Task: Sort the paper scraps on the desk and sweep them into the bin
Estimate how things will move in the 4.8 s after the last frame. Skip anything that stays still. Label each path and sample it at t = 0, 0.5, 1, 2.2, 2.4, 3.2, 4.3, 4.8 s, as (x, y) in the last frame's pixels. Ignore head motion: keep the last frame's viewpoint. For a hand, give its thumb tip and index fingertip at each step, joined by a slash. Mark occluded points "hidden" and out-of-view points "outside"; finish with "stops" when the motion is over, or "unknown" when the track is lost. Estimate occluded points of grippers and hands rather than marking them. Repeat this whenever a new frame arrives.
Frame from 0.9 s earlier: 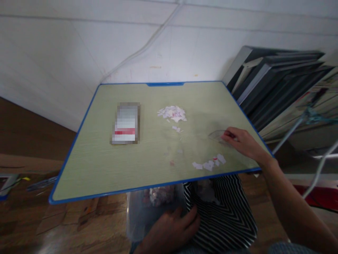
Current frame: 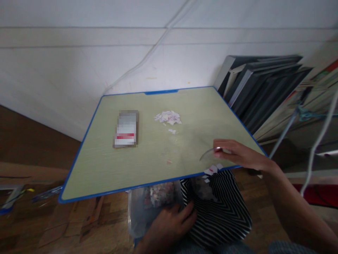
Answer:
clear plastic protractor: (210, 155) (213, 164) (211, 156) (195, 143) (195, 139) (212, 149) (199, 142) (159, 163)
tiny clump of white paper scraps: (172, 131) (172, 131) (172, 131) (188, 146) (193, 150) (193, 150) hidden hidden
right hand: (212, 153)/(219, 158) (212, 161)/(220, 165) (214, 155)/(220, 160) (197, 142)/(202, 146) (197, 139)/(201, 143) (214, 151)/(219, 155) (202, 141)/(208, 148) (162, 162)/(168, 165)

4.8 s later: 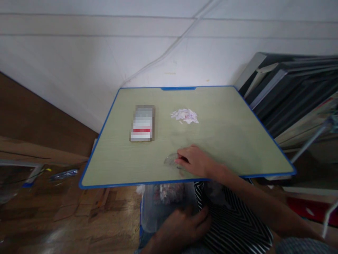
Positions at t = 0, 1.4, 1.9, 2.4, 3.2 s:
clear plastic protractor: (173, 161) (191, 113) (190, 123) (191, 132) (189, 137)
large pile of paper scraps: (185, 116) (184, 117) (184, 127) (185, 131) (185, 138)
left hand: (200, 226)/(208, 220) (204, 222)/(207, 210) unknown
right hand: (177, 160)/(183, 164) (195, 114)/(193, 116) (195, 125)/(193, 128) (196, 132)/(197, 135) (193, 136)/(197, 140)

